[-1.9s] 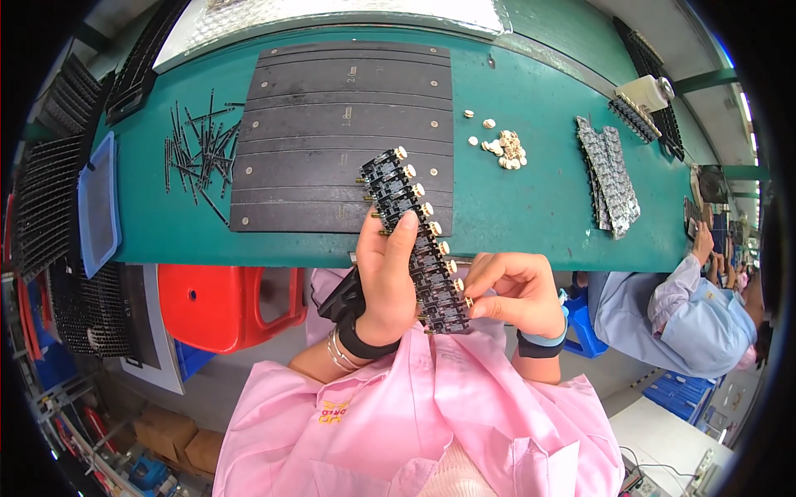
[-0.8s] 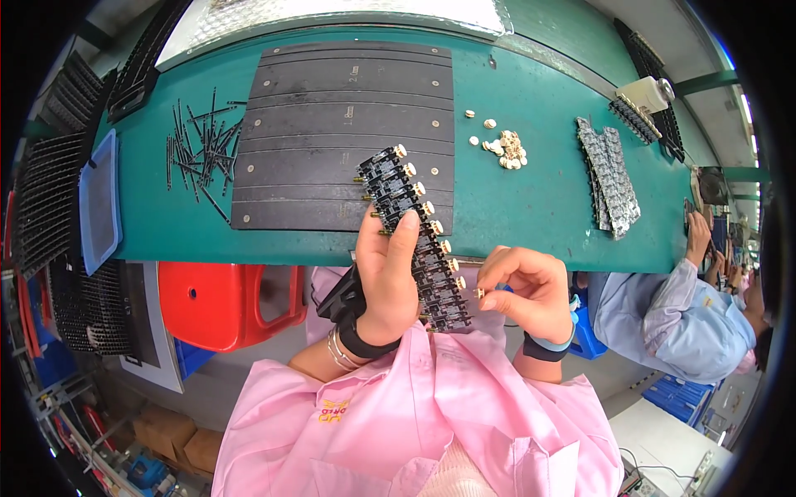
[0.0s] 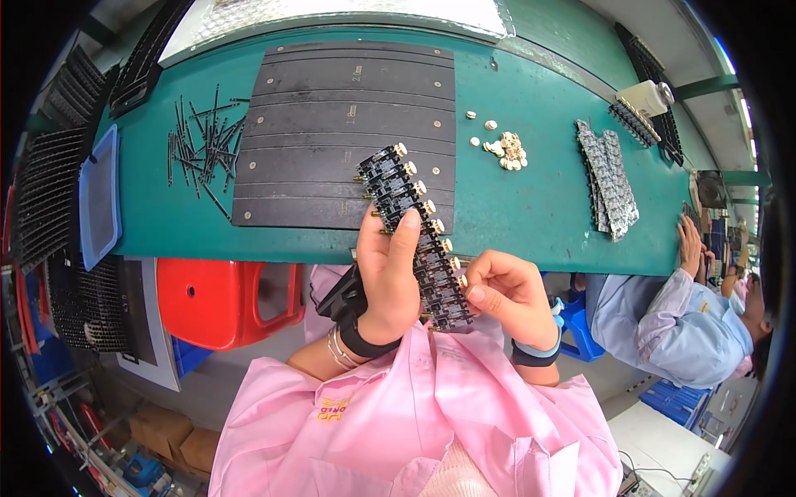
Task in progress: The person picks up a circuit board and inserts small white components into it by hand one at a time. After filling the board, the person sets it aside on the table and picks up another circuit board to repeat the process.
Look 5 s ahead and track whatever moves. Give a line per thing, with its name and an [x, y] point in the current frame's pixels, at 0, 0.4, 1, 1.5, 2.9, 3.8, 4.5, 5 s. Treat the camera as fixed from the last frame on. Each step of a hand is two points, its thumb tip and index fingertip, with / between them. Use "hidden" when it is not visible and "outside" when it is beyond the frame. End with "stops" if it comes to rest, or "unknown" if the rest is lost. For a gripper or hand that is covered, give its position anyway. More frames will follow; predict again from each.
black circuit board strip: [419, 239] [420, 238] [420, 239] [421, 241] [413, 236] [416, 238] [399, 238] [453, 227]
small white round component: [469, 296] [470, 295] [467, 300] [470, 303] [466, 294] [467, 298] [467, 287] [531, 242]
small white round component: hidden hidden hidden hidden [489, 304] [473, 315] [477, 301] [545, 249]
left hand: [406, 212]/[411, 210] [412, 217]/[412, 201] [413, 219]/[413, 203] [412, 216]/[414, 201] [401, 210]/[405, 201] [405, 213]/[408, 201] [379, 216]/[389, 210] [437, 236]/[434, 205]
right hand: [469, 294]/[474, 292] [473, 294]/[476, 297] [468, 299]/[475, 305] [529, 186]/[537, 185] [492, 321]/[496, 298] [477, 326]/[482, 310] [464, 328]/[472, 304] [530, 264]/[535, 249]

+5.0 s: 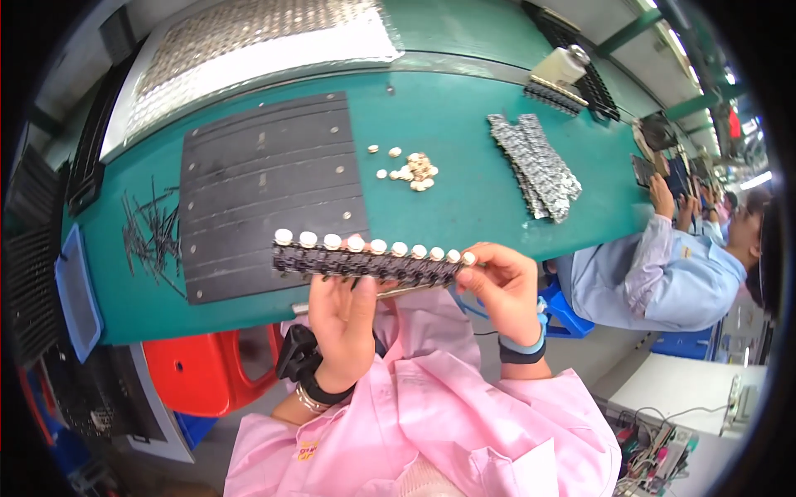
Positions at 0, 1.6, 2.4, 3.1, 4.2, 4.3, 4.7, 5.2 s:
black circuit board strip: [371, 263] [547, 107] [549, 106] [457, 234] [403, 277] [404, 278] [420, 297] [423, 298]
small white round component: [453, 256] hidden hidden [532, 196] [489, 237] [488, 240] [504, 268] [508, 270]
small white round component: [469, 258] hidden hidden [547, 193] [503, 232] [502, 235] [518, 266] [522, 268]
small white round component: hidden hidden hidden hidden hidden [541, 102] [522, 178] [515, 197]
left hand: [354, 277]/[346, 249] [372, 275]/[365, 264] [388, 283]/[383, 275] [465, 274]/[450, 227] [427, 276]/[431, 258] [425, 278]/[429, 261] [447, 298]/[448, 282] [443, 299]/[448, 284]
right hand: [462, 275]/[463, 260] [581, 123]/[580, 121] [584, 127]/[583, 126] [550, 203]/[548, 194] [546, 102]/[547, 104] [549, 98]/[537, 93] [535, 176]/[507, 162] [524, 188]/[506, 188]

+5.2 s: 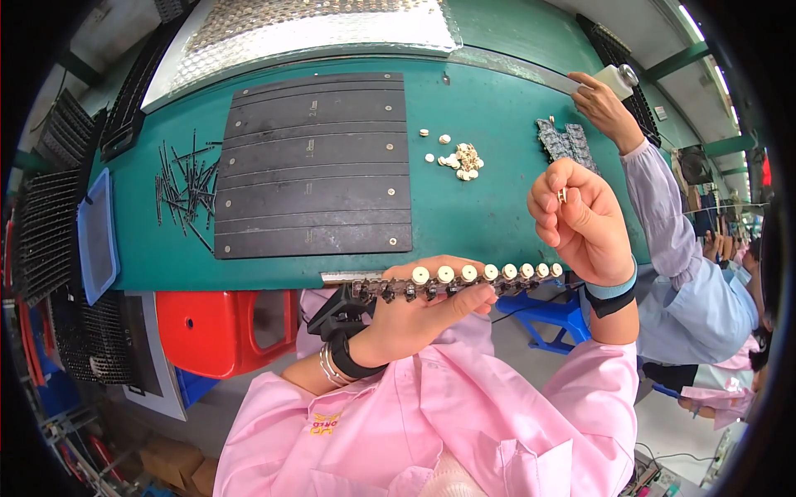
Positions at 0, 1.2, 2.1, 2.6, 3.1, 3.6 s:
black circuit board strip: [456, 285] [487, 302] [484, 301] [481, 295] [489, 299] [493, 304]
small white round component: [542, 270] [558, 306] [555, 306] [553, 301] [559, 306] [560, 313]
small white round component: [556, 270] [567, 307] [563, 308] [561, 303] [567, 308] [567, 316]
small white round component: [562, 196] [459, 278] [454, 284] [450, 278] [462, 280] [474, 282]
small white round component: [551, 118] [551, 118] [551, 118] [551, 110] [523, 152] [463, 250]
left hand: [476, 288]/[482, 274] [510, 310]/[508, 310] [505, 318]/[501, 319] [501, 312]/[498, 308] [510, 315]/[509, 311] [516, 321]/[514, 317]
right hand: [573, 189]/[554, 187] [472, 280]/[466, 265] [556, 90]/[552, 87] [551, 109]/[562, 115] [540, 136]/[522, 150] [470, 263]/[468, 238]

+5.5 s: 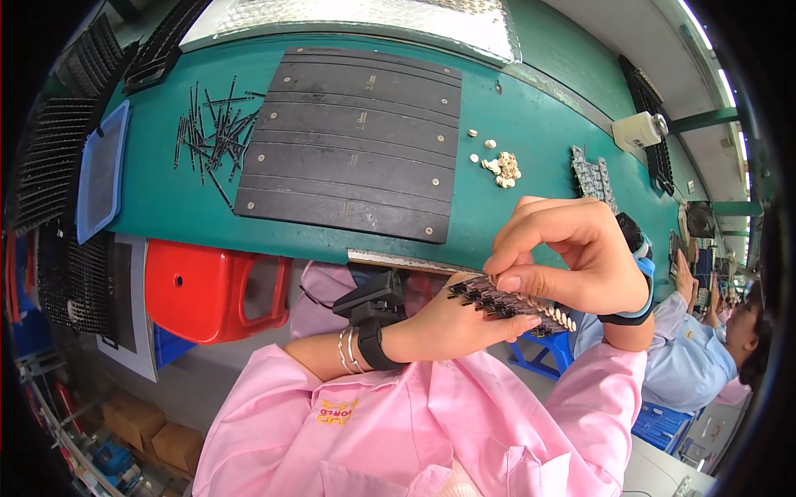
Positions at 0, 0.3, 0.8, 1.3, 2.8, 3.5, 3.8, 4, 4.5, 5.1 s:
black circuit board strip: [516, 306] [505, 291] [492, 260] [614, 173] [626, 151] stops
black circuit board strip: hidden hidden hidden hidden [575, 210] [591, 206] [434, 252] [398, 264] [372, 268] [419, 276]
small white round component: hidden [574, 305] [560, 257] [647, 194] hidden hidden hidden hidden hidden hidden
small white round component: hidden [581, 309] [576, 258] [653, 199] hidden hidden hidden hidden hidden hidden
small white round component: hidden [473, 271] [395, 249] [586, 144] hidden hidden hidden hidden hidden hidden
small white round component: [493, 278] [451, 264] [361, 249] [573, 136] hidden hidden hidden hidden hidden hidden
small white round component: [473, 133] [473, 133] [473, 133] [473, 133] [473, 133] [473, 133] [473, 133] [473, 133] [497, 168] [537, 237]
left hand: [531, 320]/[528, 314] [519, 309]/[520, 300] [502, 276]/[510, 252] [495, 294]/[503, 252] [486, 280]/[489, 253] [481, 299]/[488, 277] [454, 261]/[463, 242] [410, 251]/[416, 236] [368, 260]/[369, 241] [456, 269]/[444, 221]
right hand: [512, 292]/[505, 267] [580, 264]/[566, 216] [557, 280]/[563, 263] [640, 211]/[640, 207] [634, 179]/[636, 178] [587, 238]/[603, 220] [480, 304]/[504, 268] [502, 187]/[517, 168] [472, 128]/[481, 122] [564, 232]/[535, 222]

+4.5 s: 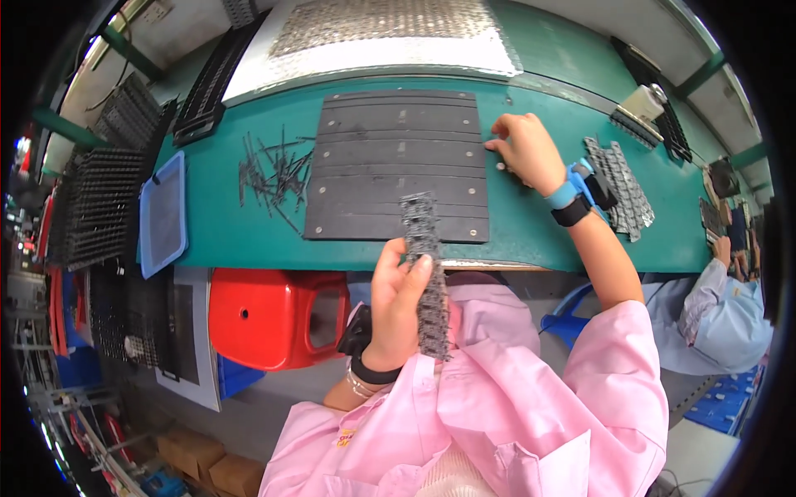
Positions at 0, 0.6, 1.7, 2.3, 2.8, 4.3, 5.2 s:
black circuit board strip: [427, 276] [468, 278] [445, 280] [494, 275] [494, 291] [508, 254] [480, 218]
small white round component: [516, 169] [555, 214] hidden [589, 231] [570, 227] [547, 244] [536, 274]
left hand: [421, 259]/[420, 245] [494, 256]/[479, 220] [489, 286]/[486, 248] [529, 241]/[519, 222] [521, 252]/[514, 232] [499, 256]/[488, 219] [503, 238]/[479, 202]
right hand: [490, 140]/[496, 133] [573, 204]/[549, 202] [560, 210]/[565, 205] [594, 233]/[591, 216] [577, 230]/[566, 214] [544, 249]/[553, 233] [528, 293]/[537, 260]

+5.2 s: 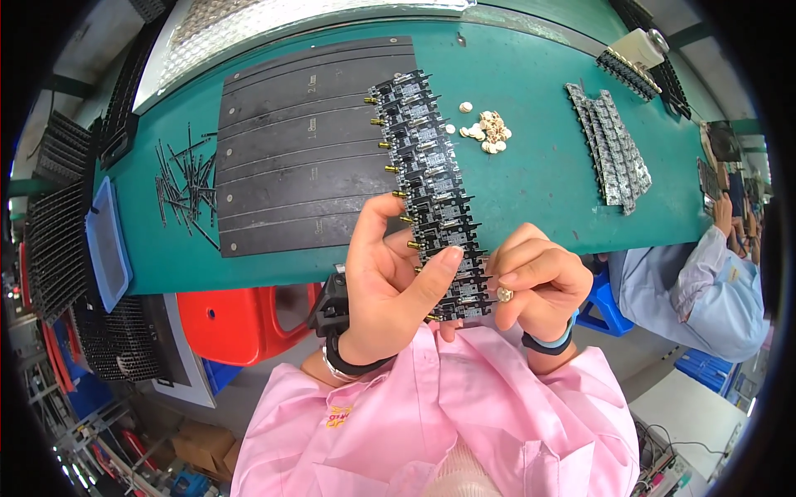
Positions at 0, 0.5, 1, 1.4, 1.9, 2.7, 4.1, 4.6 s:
black circuit board strip: [435, 199] [439, 197] [450, 201] [418, 199] [413, 199] [436, 205] [453, 213] [431, 211]
small white round component: [504, 294] [494, 300] [496, 304] [476, 299] [472, 298] [489, 305] [499, 318] [486, 314]
small white round component: hidden hidden hidden hidden [485, 150] [528, 236] [497, 289] [484, 288]
left hand: [453, 259]/[418, 204] [458, 256]/[420, 201] [459, 251]/[434, 203] [429, 245]/[407, 200] [423, 246]/[404, 202] [445, 253]/[424, 210] [463, 266]/[441, 217] [443, 261]/[420, 215]
right hand: [490, 328]/[504, 282] [486, 340]/[503, 288] [492, 306]/[503, 279] [505, 164]/[518, 148] [498, 157]/[509, 145] [530, 241]/[528, 222] [502, 294]/[510, 266] [510, 153]/[512, 142]

